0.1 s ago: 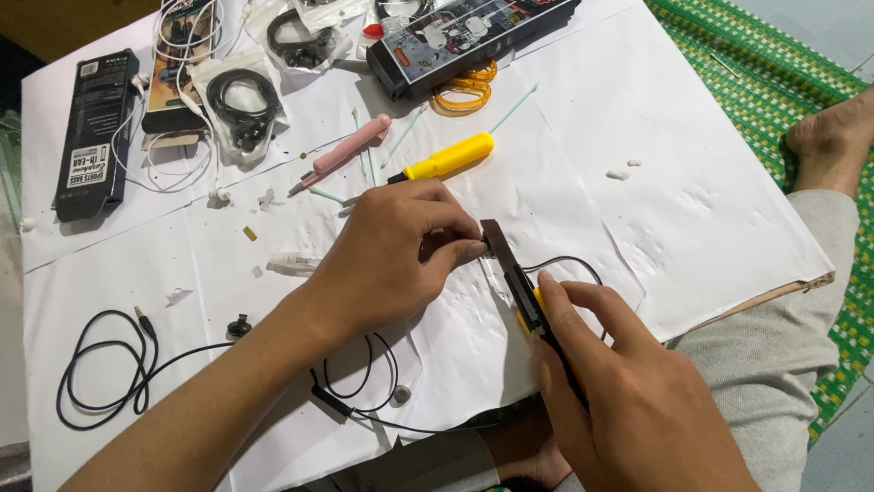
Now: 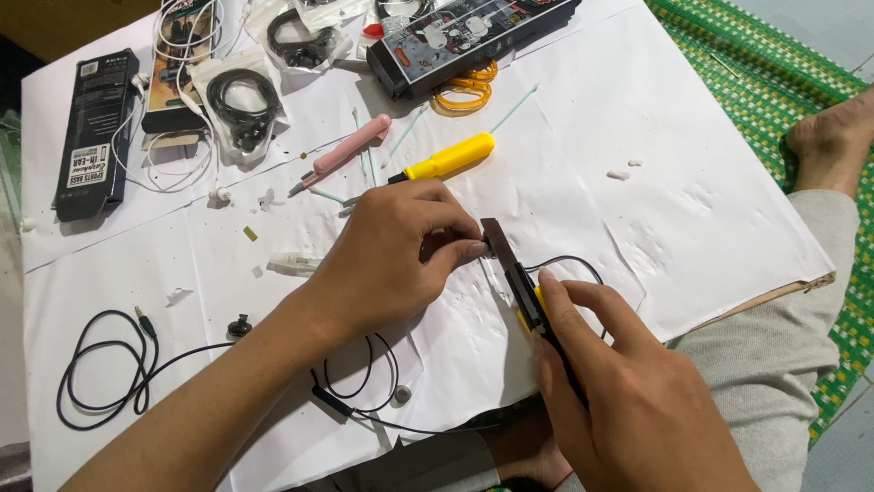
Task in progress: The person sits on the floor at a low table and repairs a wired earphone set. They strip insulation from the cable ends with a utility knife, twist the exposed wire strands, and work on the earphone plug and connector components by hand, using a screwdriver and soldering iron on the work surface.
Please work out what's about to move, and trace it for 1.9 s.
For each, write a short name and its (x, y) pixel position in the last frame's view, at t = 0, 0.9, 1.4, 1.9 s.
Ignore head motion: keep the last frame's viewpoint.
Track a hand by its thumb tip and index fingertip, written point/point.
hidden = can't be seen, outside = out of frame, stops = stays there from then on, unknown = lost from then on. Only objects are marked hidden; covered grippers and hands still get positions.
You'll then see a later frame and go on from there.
yellow and black utility knife: (530, 309) (524, 297) (543, 307) (576, 292)
left hand: (473, 249)/(475, 245) (474, 250)/(475, 243) (468, 256)/(462, 255) (476, 254)/(484, 219)
right hand: (550, 360)/(546, 284) (539, 335)/(543, 271) (556, 361)/(546, 274) (580, 324)/(576, 268)

